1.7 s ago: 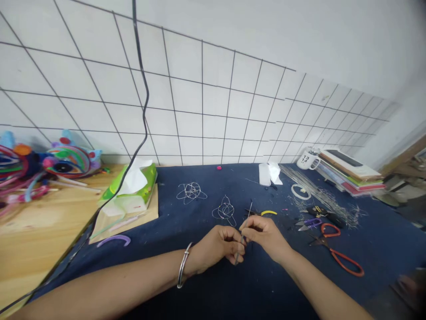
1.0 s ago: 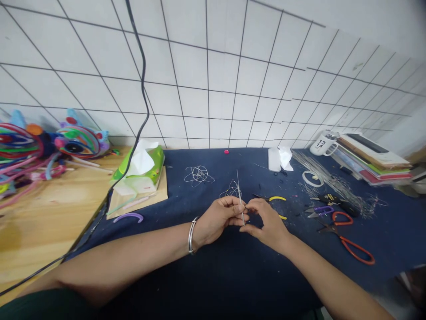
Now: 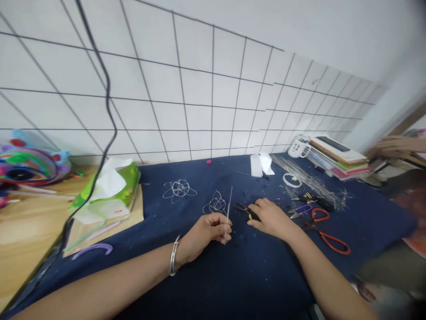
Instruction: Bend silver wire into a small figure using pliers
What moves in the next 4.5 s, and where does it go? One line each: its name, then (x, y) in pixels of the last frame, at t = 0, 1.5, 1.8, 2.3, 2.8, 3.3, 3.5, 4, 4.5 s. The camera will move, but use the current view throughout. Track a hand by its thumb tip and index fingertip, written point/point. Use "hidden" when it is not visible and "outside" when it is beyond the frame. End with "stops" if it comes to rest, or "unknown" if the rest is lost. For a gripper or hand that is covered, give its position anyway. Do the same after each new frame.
bundle of short silver wires: (228, 216) (233, 219) (234, 217) (228, 213) (229, 215) (231, 220) (229, 222) (228, 221) (233, 252)
orange-handled scissors: (322, 228) (322, 241) (301, 237) (253, 218) (248, 213) (253, 218) (252, 218) (254, 212) (259, 204)
left hand: (232, 227)/(232, 226) (235, 232)/(235, 231) (234, 232)/(236, 231) (230, 224)/(231, 224) (229, 224)/(233, 224) (230, 227)/(233, 228) (230, 228)/(232, 229) (231, 225)/(232, 227) (239, 257)/(238, 259)
right hand: (253, 222)/(251, 209) (329, 244)/(318, 231) (297, 243)/(292, 224) (247, 224)/(247, 210) (243, 223)/(241, 210) (245, 225)/(250, 223) (245, 225)/(246, 223) (248, 218)/(247, 216) (263, 206)/(258, 194)

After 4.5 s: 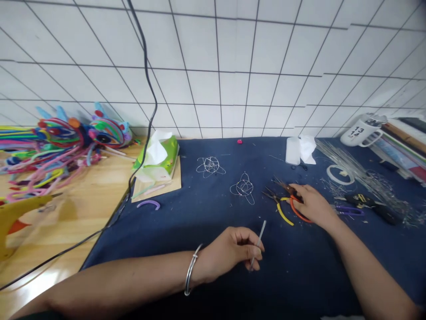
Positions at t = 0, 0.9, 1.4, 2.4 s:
bundle of short silver wires: (258, 244) (252, 239) (248, 234) (248, 234)
left hand: (264, 251)/(263, 252) (255, 251)/(258, 249) (250, 245)/(253, 243) (251, 243)/(253, 245)

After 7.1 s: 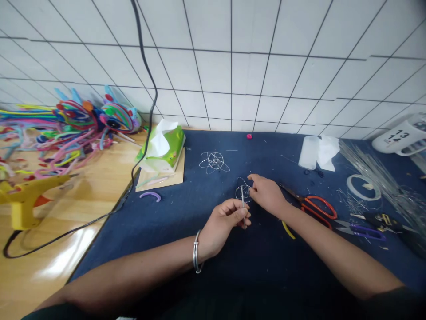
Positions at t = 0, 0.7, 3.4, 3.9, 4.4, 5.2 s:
bundle of short silver wires: (243, 204) (252, 200) (257, 216) (260, 222) (247, 206) (248, 206)
left hand: (247, 210)/(249, 210) (255, 208)/(257, 208) (259, 226)/(261, 225) (259, 231)/(263, 231) (252, 212)/(254, 214) (247, 210)/(251, 211)
right hand: (254, 188)/(249, 178) (258, 189)/(255, 187) (374, 174)/(392, 179) unknown

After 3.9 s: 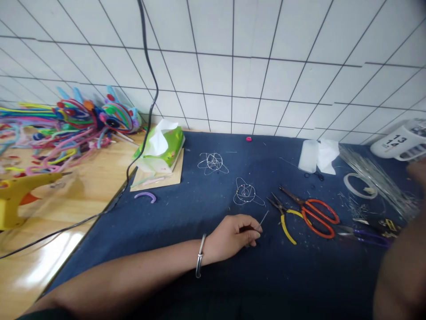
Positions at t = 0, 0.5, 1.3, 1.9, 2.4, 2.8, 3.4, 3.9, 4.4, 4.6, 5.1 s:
bundle of short silver wires: (260, 224) (246, 206) (247, 205) (217, 185) (217, 186) (244, 239) (243, 237) (250, 237) (252, 243) (253, 244) (255, 275)
orange-handled scissors: (313, 212) (313, 212) (313, 212) (313, 212) (313, 212) (310, 213) (316, 214) (293, 256) (290, 262) (290, 264) (299, 289)
long silver wire strand: hidden hidden (254, 193) (253, 192) (252, 191) (251, 190) (256, 187) (273, 187) (286, 205) (288, 208) (293, 216)
left hand: (258, 234)/(263, 234) (251, 212)/(253, 215) (246, 210)/(250, 212) (220, 189)/(220, 193) (219, 190)/(218, 195) (248, 236)/(247, 235) (249, 238)/(250, 236) (250, 247)/(253, 246) (251, 252)/(255, 255) (250, 255)/(255, 259) (260, 291)/(260, 288)

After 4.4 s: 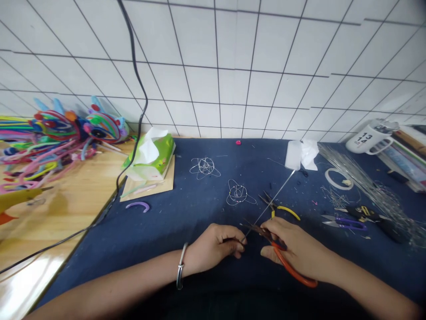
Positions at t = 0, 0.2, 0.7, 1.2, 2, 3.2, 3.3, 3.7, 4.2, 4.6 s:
bundle of short silver wires: (245, 237) (245, 239) (248, 266) (250, 263) (249, 253) (232, 223) (231, 224) (232, 218) (206, 183) (207, 185)
orange-handled scissors: (278, 249) (279, 251) (288, 273) (287, 270) (308, 240) (247, 187) (241, 184) (238, 178) (252, 176) (254, 192)
long silver wire strand: (273, 199) (275, 202) (278, 208) (271, 210) (271, 210) (242, 197) (235, 193) (234, 185) hidden hidden
left hand: (244, 246)/(248, 249) (243, 249)/(248, 252) (253, 279)/(253, 277) (251, 282)/(253, 280) (249, 273)/(248, 271) (235, 225)/(237, 224) (235, 225)/(236, 224) (234, 225)/(236, 224) (210, 188)/(210, 191) (209, 188)/(208, 194)
right hand: (263, 251)/(271, 242) (266, 252)/(274, 249) (278, 273)/(275, 277) (279, 287)/(271, 284) (294, 245)/(289, 241) (241, 188)/(242, 178) (234, 185)/(235, 175) (232, 180)/(235, 170) (242, 178)/(245, 169) (244, 193)/(245, 182)

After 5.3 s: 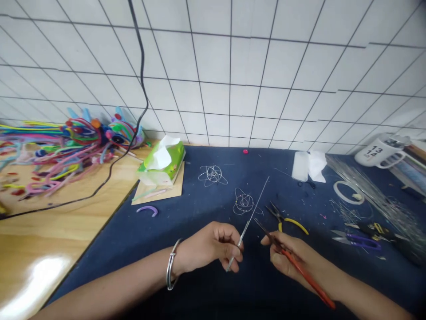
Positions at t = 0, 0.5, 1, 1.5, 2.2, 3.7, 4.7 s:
bundle of short silver wires: (238, 246) (239, 256) (240, 257) (239, 258) (242, 265) (228, 217) (231, 216)
orange-handled scissors: (288, 255) (279, 258) (278, 258) (278, 258) (284, 269) (320, 205) (320, 205)
long silver wire strand: (255, 209) (262, 219) (261, 219) (261, 220) (265, 222) hidden hidden
left hand: (243, 253)/(242, 251) (242, 265)/(245, 264) (243, 264)/(245, 264) (244, 266)/(246, 266) (246, 274)/(248, 274) (233, 218)/(234, 218) (234, 218)/(235, 218)
right hand: (272, 259)/(265, 247) (264, 265)/(260, 253) (263, 265)/(259, 253) (262, 265)/(261, 257) (264, 271)/(266, 271) (264, 215)/(269, 213) (274, 203)/(268, 201)

